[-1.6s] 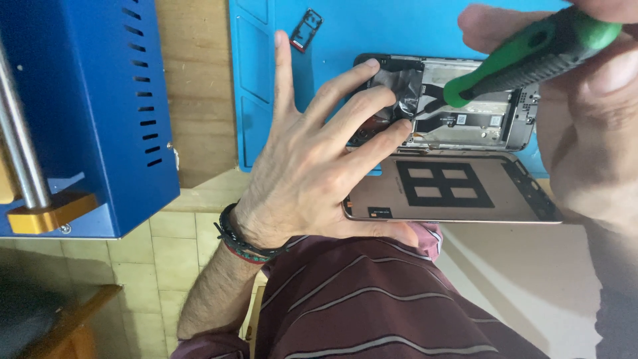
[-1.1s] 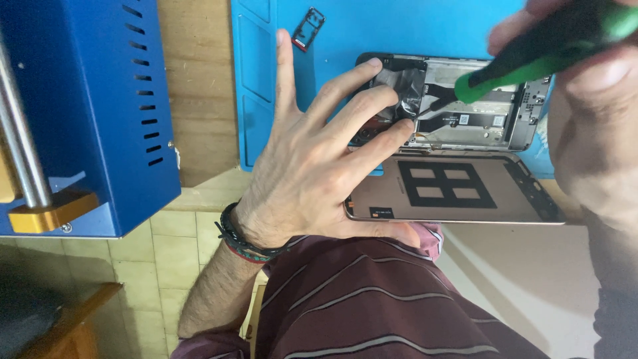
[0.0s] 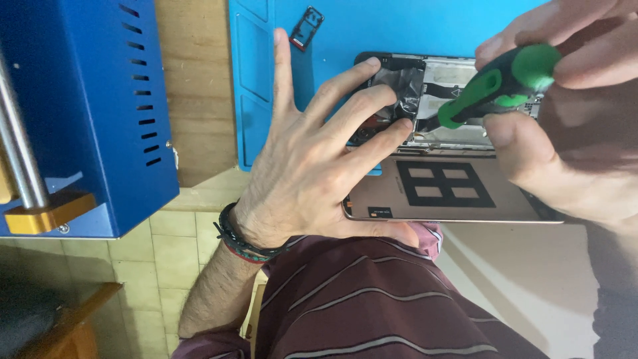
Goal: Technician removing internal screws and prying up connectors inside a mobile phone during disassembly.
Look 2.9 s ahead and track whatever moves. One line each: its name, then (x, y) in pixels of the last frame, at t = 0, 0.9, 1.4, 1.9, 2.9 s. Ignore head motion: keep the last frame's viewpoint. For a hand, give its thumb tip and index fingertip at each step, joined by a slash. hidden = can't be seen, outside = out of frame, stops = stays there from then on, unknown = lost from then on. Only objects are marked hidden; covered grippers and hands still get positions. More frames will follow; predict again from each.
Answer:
green and black screwdriver: (478, 96) (526, 55) (522, 53) (524, 54) hidden
black and silver foil sheet: (401, 84) (400, 85) (399, 84) (400, 84) (371, 99)
rose gold phone back cover: (449, 186) (449, 187) (449, 186) (450, 187) (426, 198)
left hand: (436, 248)/(407, 132) (429, 245)/(404, 133) (427, 246)/(403, 131) (429, 246)/(404, 133) (405, 266)/(393, 103)
right hand: (500, 121)/(565, 77) (562, 39)/(503, 48) (553, 31)/(499, 52) (564, 34)/(510, 50) unknown

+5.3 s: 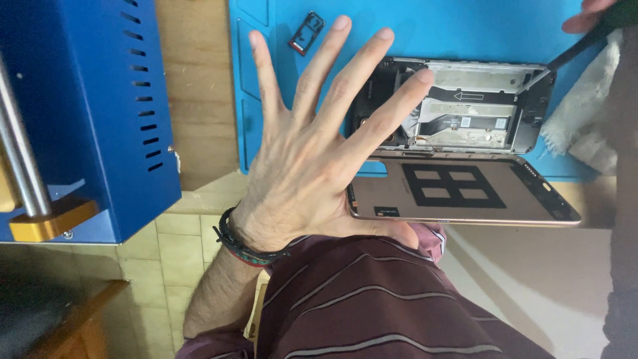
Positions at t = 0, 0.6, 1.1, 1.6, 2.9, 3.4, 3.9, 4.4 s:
green and black screwdriver: (603, 28) (554, 4) (551, 19) stops
yellow and black pry tool: hidden hidden hidden (607, 40) (537, 71) (536, 69) (536, 70) (529, 75)
rose gold phone back cover: (457, 187) (471, 191) (469, 196) (451, 187) stops
left hand: (426, 259)/(428, 76) (426, 263)/(448, 114) (422, 264)/(446, 116) (428, 262)/(426, 113) (426, 261)/(424, 113) (426, 259)/(418, 115) (428, 258)/(415, 119) (418, 274)/(435, 124)
right hand: (630, 28)/(581, 26) (501, 5)/outside unknown

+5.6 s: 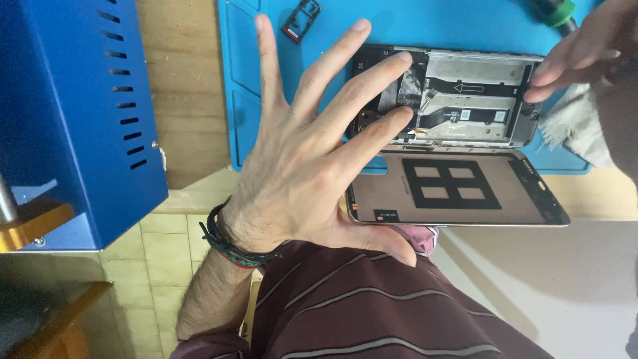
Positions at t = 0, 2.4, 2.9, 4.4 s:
yellow and black pry tool: (610, 55) hidden (548, 42) outside
rose gold phone back cover: (454, 186) (451, 190) (483, 178) (482, 175)
left hand: (427, 270)/(406, 120) (421, 272)/(406, 117) (422, 264)/(422, 92) (441, 247)/(412, 105)
right hand: outside/(571, 51) outside (489, 59)/(489, 46) (516, 11)/(527, 19)

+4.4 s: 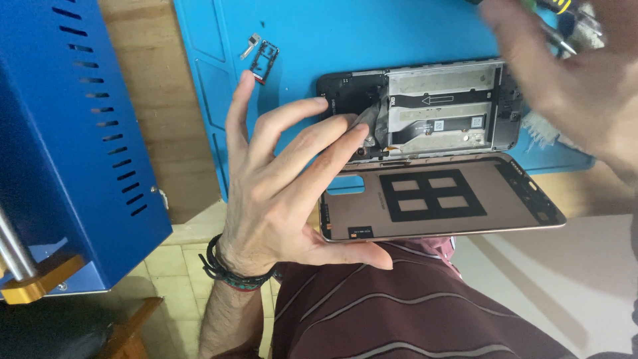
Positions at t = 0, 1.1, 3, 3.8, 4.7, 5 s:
black and silver foil sheet: (375, 118) (372, 114) (354, 111) (367, 127) (333, 120) (348, 117)
left hand: (400, 270)/(364, 133) (400, 273)/(384, 133) (401, 253)/(357, 128) (398, 264)/(352, 101) (404, 253)/(370, 116) (400, 274)/(381, 147)
right hand: (474, 17)/(486, 24) (388, 97)/(375, 82) outside (395, 124)/(399, 111) (411, 142)/(393, 130) (416, 136)/(379, 121)

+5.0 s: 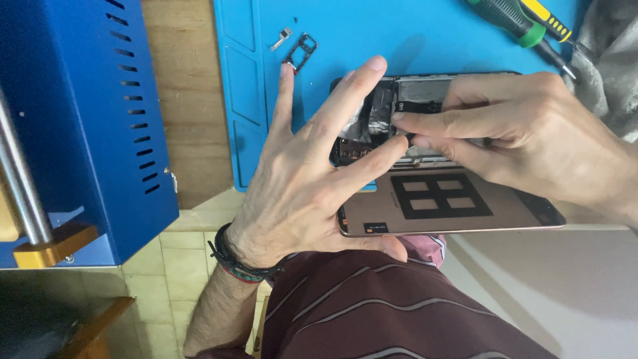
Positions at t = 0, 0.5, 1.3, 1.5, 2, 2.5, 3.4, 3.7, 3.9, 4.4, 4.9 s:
green and black screwdriver: (518, 24) (518, 24) (543, 46) (487, 64) (460, 88) (437, 117) hidden hidden hidden hidden hidden
left hand: (417, 262)/(402, 143) (420, 251)/(391, 132) (423, 250)/(387, 137) (420, 251)/(383, 136) (421, 251)/(382, 135) (416, 256)/(387, 129) (410, 256)/(394, 134) (409, 256)/(396, 134) (409, 255)/(396, 133) stops
right hand: (433, 137)/(398, 120) (504, 47)/(507, 29) (582, 52)/(515, 13) (492, 75)/(482, 55) (457, 97)/(454, 50) (476, 169)/(538, 132) (525, 123)/(488, 73) (535, 135)/(493, 53) (512, 125)/(492, 71) (477, 141)/(485, 75) (508, 131)/(477, 53)

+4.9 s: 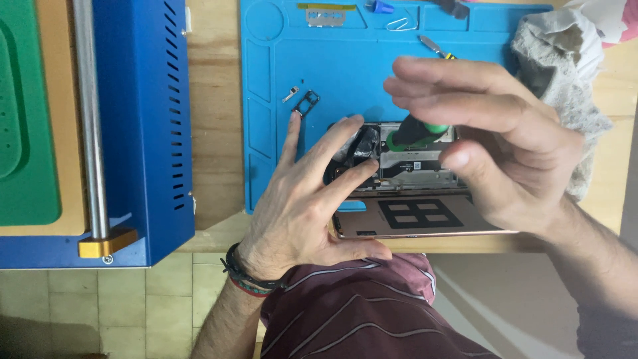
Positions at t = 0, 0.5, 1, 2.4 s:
green and black screwdriver: (411, 135) (407, 133) (406, 145) (399, 121)
right hand: (444, 157)/(421, 111) (430, 138)/(409, 102) (421, 160)/(417, 121) (447, 132)/(422, 89)

